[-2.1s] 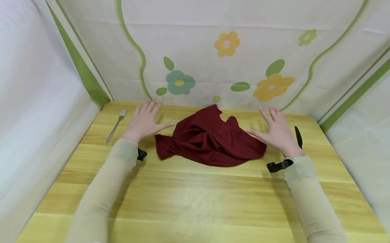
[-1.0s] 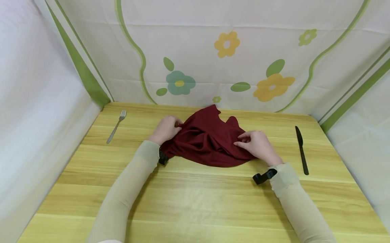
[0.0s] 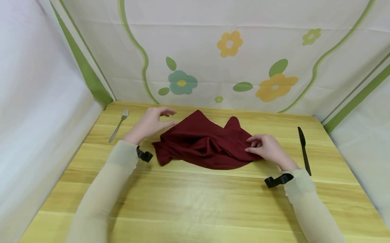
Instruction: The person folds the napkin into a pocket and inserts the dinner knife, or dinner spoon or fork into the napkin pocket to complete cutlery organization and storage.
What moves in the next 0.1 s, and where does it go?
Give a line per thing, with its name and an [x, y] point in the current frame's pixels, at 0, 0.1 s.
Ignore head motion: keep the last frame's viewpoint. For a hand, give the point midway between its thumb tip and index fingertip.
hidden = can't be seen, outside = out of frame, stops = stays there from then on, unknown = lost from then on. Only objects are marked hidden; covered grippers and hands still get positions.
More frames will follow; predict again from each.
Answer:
left hand: [177, 118] [186, 113]

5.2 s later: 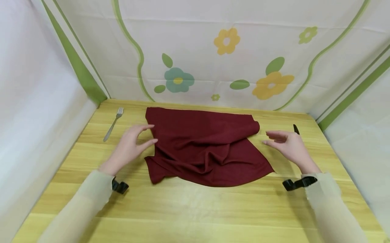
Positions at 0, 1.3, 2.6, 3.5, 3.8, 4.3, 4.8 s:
dark red cloth napkin: [206, 146] hidden [206, 165] [205, 166] [205, 164] stops

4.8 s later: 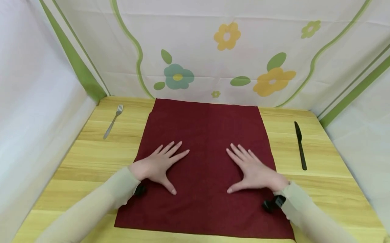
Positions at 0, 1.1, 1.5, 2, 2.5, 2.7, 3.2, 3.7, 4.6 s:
left hand: [182, 168] [161, 107] [154, 101] [153, 100] [158, 102] [162, 105] [166, 108] [167, 111] [160, 93]
right hand: [229, 168] [260, 111] [262, 107] [261, 105] [258, 108] [257, 108] [257, 107] [258, 106] [263, 101]

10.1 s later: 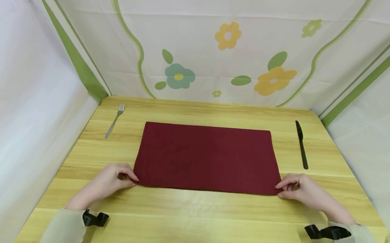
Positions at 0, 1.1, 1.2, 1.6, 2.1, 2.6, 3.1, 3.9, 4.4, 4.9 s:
dark red cloth napkin: [208, 158] [204, 141] [204, 142] [204, 143] [199, 150] stops
left hand: [136, 183] [137, 162] [136, 162] [131, 157] [126, 165] [139, 116] [144, 117] [143, 117] [163, 109] [195, 117]
right hand: [280, 193] [272, 173] [272, 175] [272, 172] [268, 176] [266, 127] [258, 125] [260, 126] [267, 128] [272, 148]

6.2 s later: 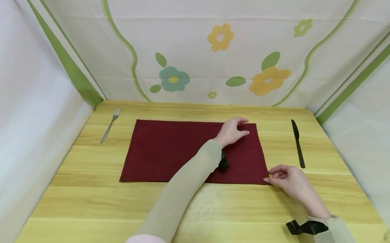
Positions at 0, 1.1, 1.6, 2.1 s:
left hand: [250, 126] [259, 128] [258, 117] [254, 116]

